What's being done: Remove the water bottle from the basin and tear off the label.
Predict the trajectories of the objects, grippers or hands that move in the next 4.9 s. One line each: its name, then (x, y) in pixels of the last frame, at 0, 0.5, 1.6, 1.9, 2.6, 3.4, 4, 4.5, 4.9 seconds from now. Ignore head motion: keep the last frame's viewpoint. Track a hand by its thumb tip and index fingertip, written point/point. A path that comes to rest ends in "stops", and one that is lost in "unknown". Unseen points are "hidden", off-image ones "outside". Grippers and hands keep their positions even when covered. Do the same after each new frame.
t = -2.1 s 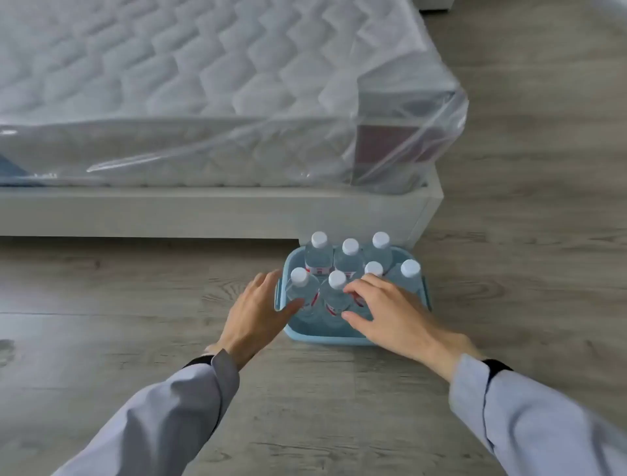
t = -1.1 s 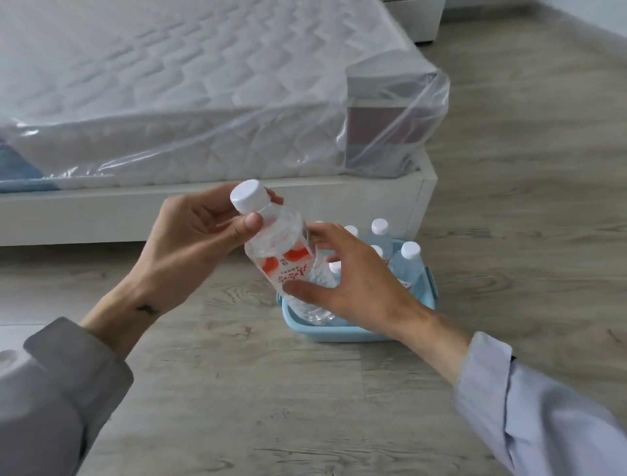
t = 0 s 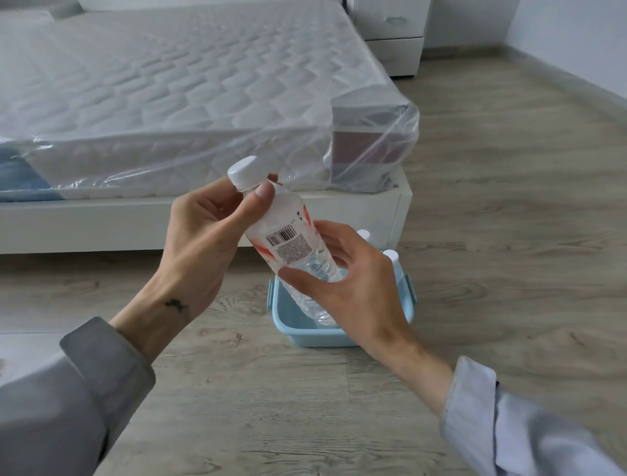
clear water bottle with white cap: (291, 245) (282, 245) (258, 259) (255, 290) (286, 366) (297, 372) (285, 368) stops
red and white bottle label: (287, 243) (281, 246) (264, 263) (272, 297) (302, 369) (332, 370) (395, 370) (368, 362) (368, 362)
left hand: (263, 192)/(276, 183) (272, 192)/(278, 176) (264, 193)/(246, 206) (258, 239)/(226, 253) (293, 335)/(259, 346) (297, 362)/(293, 340) (291, 357)/(274, 349) (293, 339)/(281, 329) (333, 284)/(316, 275)
right hand: (283, 269)/(306, 225) (303, 260)/(312, 242) (303, 268)/(306, 249) (304, 298)/(299, 295) (323, 373)/(324, 370) (363, 367)/(362, 366) (421, 377)/(418, 377) (412, 364)/(422, 356) (393, 343)/(394, 332)

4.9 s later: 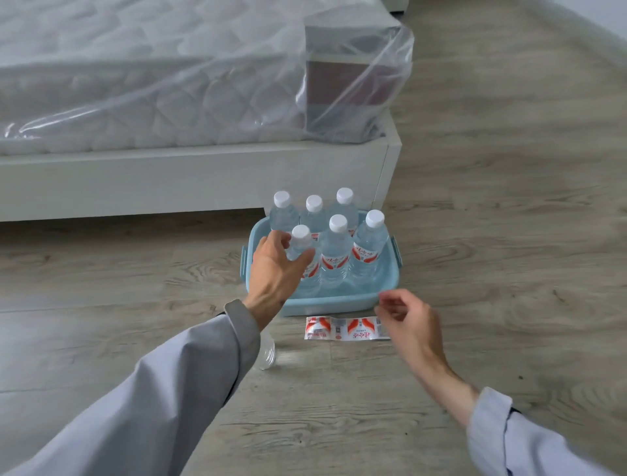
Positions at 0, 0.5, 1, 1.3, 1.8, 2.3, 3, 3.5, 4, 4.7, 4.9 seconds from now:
clear water bottle with white cap: (305, 260) (306, 256) (307, 235) (305, 237) (304, 219) (291, 197) (294, 209) (310, 280) (319, 339) (319, 341) (316, 345)
red and white bottle label: (310, 269) (307, 266) (308, 240) (304, 243) (300, 214) (290, 201) (297, 213) (332, 281) (341, 340) (359, 347) (358, 349)
left hand: (311, 250)/(292, 240) (313, 240)/(299, 235) (283, 193)/(296, 171) (281, 186)/(300, 163) (281, 125)/(302, 127) (274, 103)/(291, 101) (301, 125)/(289, 133) (321, 230)/(276, 243) (329, 314)/(307, 308) (334, 337)/(324, 317) (332, 344)/(324, 324)
right hand: (378, 310)/(379, 299) (358, 287)/(362, 270) (309, 256)/(321, 210) (297, 260)/(312, 210) (291, 245)/(323, 184) (322, 220)/(342, 191) (341, 210)/(339, 218) (356, 281)/(353, 274) (367, 336)/(363, 330) (386, 348)/(387, 340) (386, 346)/(387, 343)

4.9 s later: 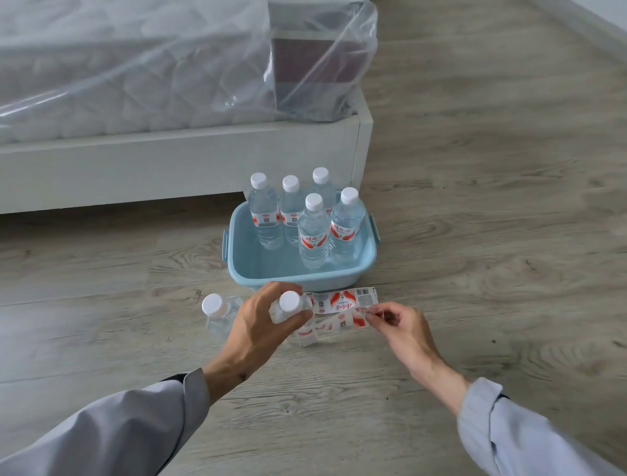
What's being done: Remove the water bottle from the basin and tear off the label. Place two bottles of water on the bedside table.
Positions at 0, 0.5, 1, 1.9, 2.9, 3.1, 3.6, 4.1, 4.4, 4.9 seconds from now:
clear water bottle with white cap: (224, 317) (224, 317) (224, 317) (224, 317) (181, 266) outside hidden hidden hidden hidden
clear water bottle with white cap: (297, 319) (300, 327) (283, 323) (273, 321) (258, 256) outside hidden hidden hidden hidden
red and white bottle label: (338, 322) (364, 356) (384, 285) (386, 293) (386, 293) (386, 293) (386, 293) hidden hidden hidden
left hand: (310, 315)/(302, 297) (317, 321)/(294, 310) (301, 312)/(278, 300) (228, 343)/(210, 308) (201, 286)/(177, 256) outside unknown
right hand: (364, 317)/(365, 314) (396, 316)/(395, 319) (398, 292)/(395, 294) (309, 337)/(308, 306) (234, 284)/(261, 242) outside unknown

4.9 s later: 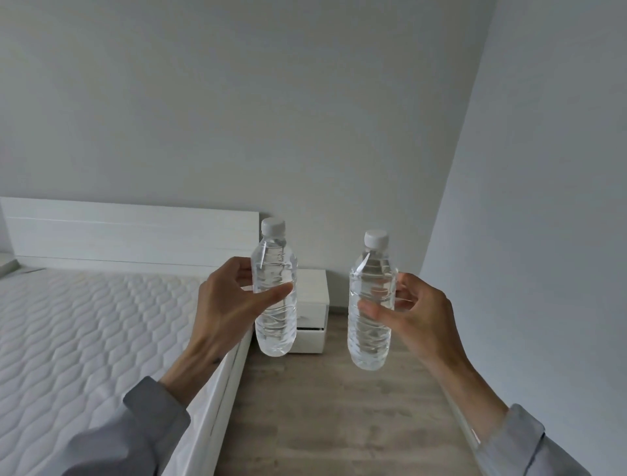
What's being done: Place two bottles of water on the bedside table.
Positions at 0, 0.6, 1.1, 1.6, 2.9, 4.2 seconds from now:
clear water bottle with white cap: (274, 290) (291, 196) (280, 189) (279, 212) (280, 258) (280, 259)
clear water bottle with white cap: (372, 302) (330, 195) (306, 189) (296, 214) (288, 259) (288, 259)
left hand: (287, 289)/(267, 271) (296, 198)/(286, 192) (283, 192)/(276, 186) (282, 215)/(277, 211) (281, 262)/(279, 256) (280, 262)/(279, 256)
right hand: (360, 308)/(375, 288) (324, 196)/(331, 191) (302, 190)/(309, 188) (293, 218)/(297, 211) (287, 263)/(289, 256) (287, 262)/(289, 257)

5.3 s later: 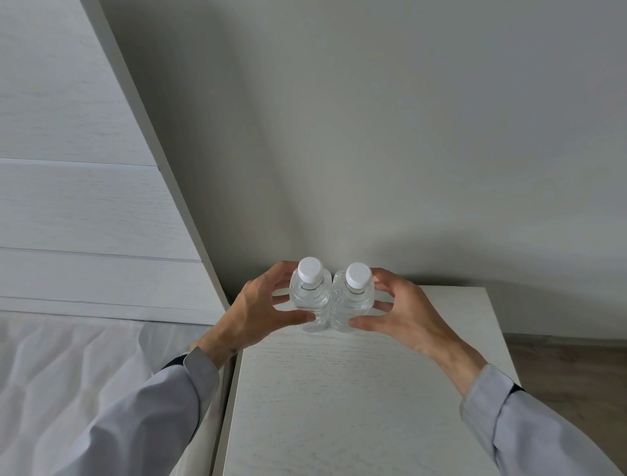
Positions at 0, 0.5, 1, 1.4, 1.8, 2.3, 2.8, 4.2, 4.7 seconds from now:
left hand: (315, 315)/(306, 269) (317, 314)/(307, 265) (306, 254)/(285, 198) unknown
right hand: (348, 326)/(353, 275) (344, 322)/(350, 273) (374, 284)/(384, 209) unknown

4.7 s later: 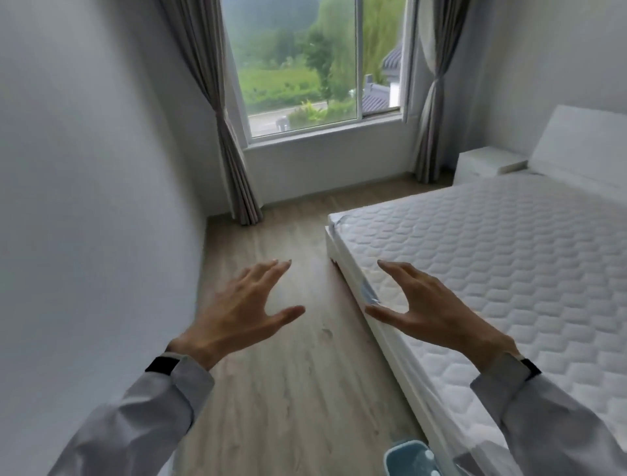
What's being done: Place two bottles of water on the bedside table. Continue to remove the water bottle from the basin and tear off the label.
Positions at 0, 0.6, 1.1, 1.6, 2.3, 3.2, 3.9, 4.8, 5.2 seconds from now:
clear water bottle with white cap: hidden outside outside outside outside (401, 474) (394, 469) (394, 461) (381, 470)
red and white bottle label: hidden hidden hidden hidden outside outside (394, 471) outside outside
left hand: (305, 308)/(290, 256) (374, 352)/(392, 325) (401, 455)/(419, 438) outside outside outside/(414, 466) (394, 466)/(409, 459) (402, 467)/(409, 450) outside/(389, 459)
right hand: (366, 308)/(378, 262) (425, 413)/(471, 407) outside outside outside (393, 475)/outside outside outside outside

